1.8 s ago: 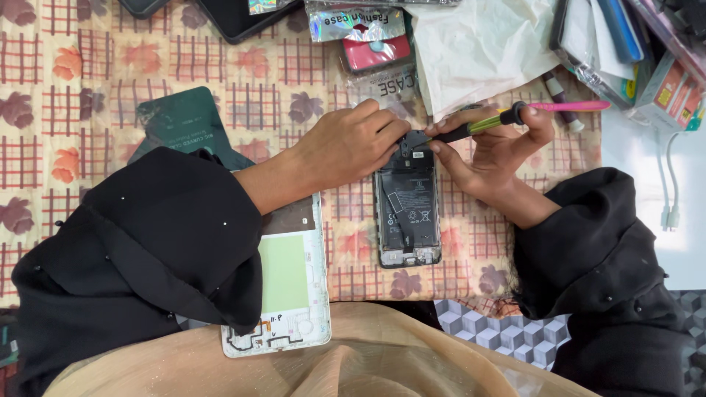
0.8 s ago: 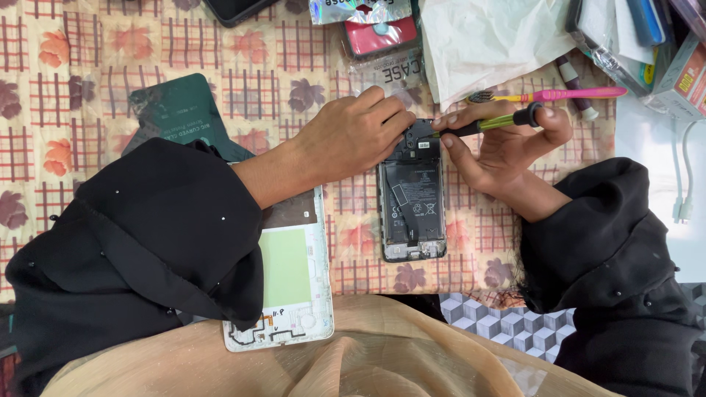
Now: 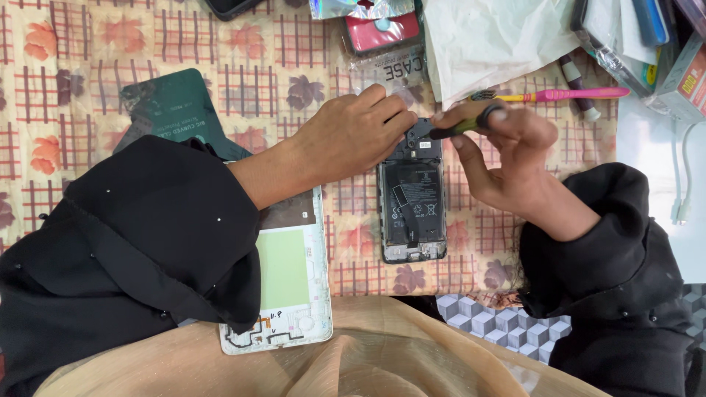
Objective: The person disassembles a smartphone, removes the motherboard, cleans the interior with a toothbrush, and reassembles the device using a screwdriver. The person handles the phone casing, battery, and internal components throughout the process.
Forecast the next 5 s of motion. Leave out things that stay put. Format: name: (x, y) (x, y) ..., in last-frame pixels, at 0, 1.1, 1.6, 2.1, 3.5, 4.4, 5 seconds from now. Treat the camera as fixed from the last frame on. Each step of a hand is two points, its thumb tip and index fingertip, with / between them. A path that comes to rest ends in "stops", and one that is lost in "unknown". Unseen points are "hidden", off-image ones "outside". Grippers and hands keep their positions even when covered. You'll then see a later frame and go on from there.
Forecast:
green and black screwdriver: (466, 125) (464, 125) (472, 131) (482, 122) (479, 120) (499, 130) (539, 105)
black plastic motherboard cover: (416, 141) (416, 141) (416, 141) (416, 141) (416, 141) (416, 144) (398, 110)
left hand: (397, 137)/(407, 120) (397, 136)/(406, 117) (405, 164)/(402, 116) (404, 169)/(405, 116) (407, 166)/(410, 114) (405, 168)/(403, 119) (390, 107)/(393, 91)
right hand: (452, 139)/(484, 119) (456, 138)/(495, 123) (442, 137)/(502, 119) (439, 135)/(507, 107) (441, 144)/(512, 97) (458, 137)/(550, 118) (493, 116)/(618, 69)

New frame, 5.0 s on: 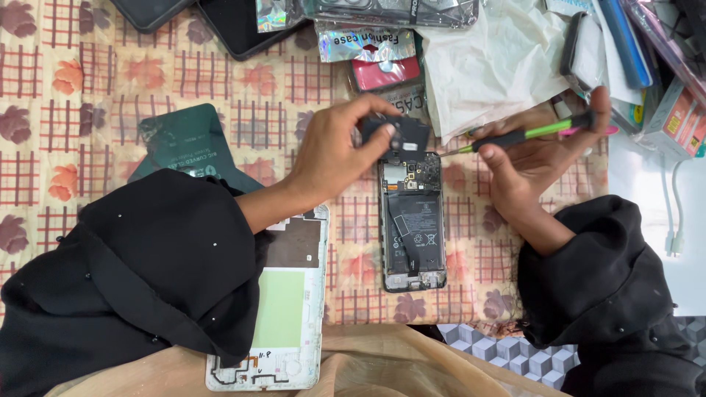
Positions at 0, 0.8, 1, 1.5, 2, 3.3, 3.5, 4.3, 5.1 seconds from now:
green and black screwdriver: (525, 133) (470, 198) (449, 207) (487, 186) (450, 206) (467, 180) (481, 146) (469, 171) (469, 171)
black plastic motherboard cover: (395, 136) (371, 107) (377, 108) (383, 117) stops
phone motherboard: (411, 173) (411, 173) (411, 173) (411, 173) (411, 173) (419, 166) (416, 153) (338, 73) (313, 103)
pink and yellow toothbrush: (567, 130) (567, 130) (567, 130) (567, 130) (567, 130) (567, 130) (567, 130) (567, 130) (487, 150)
left hand: (388, 133)/(392, 119) (360, 111)/(363, 71) (374, 121)/(380, 95) (383, 131)/(392, 125) (393, 141)/(397, 137) (406, 182)/(413, 148) (405, 162)/(406, 146) (336, 69)/(332, 53) (391, 145)/(398, 140)
right hand: (484, 142)/(594, 103) (436, 198)/(441, 196) (429, 216)/(429, 204) (460, 177)/(466, 187) (419, 210)/(426, 197) (436, 176)/(446, 163) (458, 144)/(478, 128) (504, 126)/(486, 142) (497, 149)/(479, 152)

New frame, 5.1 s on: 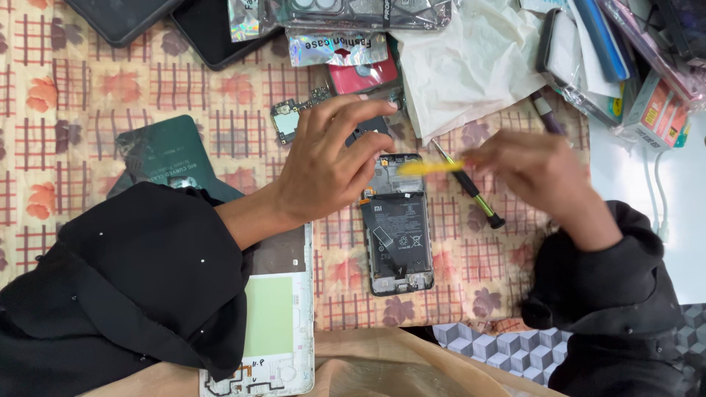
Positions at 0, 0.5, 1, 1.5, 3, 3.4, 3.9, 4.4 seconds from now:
pink and yellow toothbrush: (469, 164) (448, 181) (436, 185) (443, 184) (470, 175) (470, 172) (468, 162) (477, 160)
left hand: (376, 152)/(383, 148) (373, 150)/(381, 143) (377, 151)/(382, 143) (376, 152)/(382, 145) (368, 144)/(383, 140) (374, 144)/(383, 141) (367, 147)/(363, 113) (335, 155)/(360, 113)
right hand: (483, 152)/(465, 156) (446, 186)/(426, 171) (443, 192)/(424, 173) (459, 182)/(445, 174) (475, 181)/(460, 168) (481, 176)/(470, 165) (476, 175)/(460, 160) (487, 166)/(469, 157)

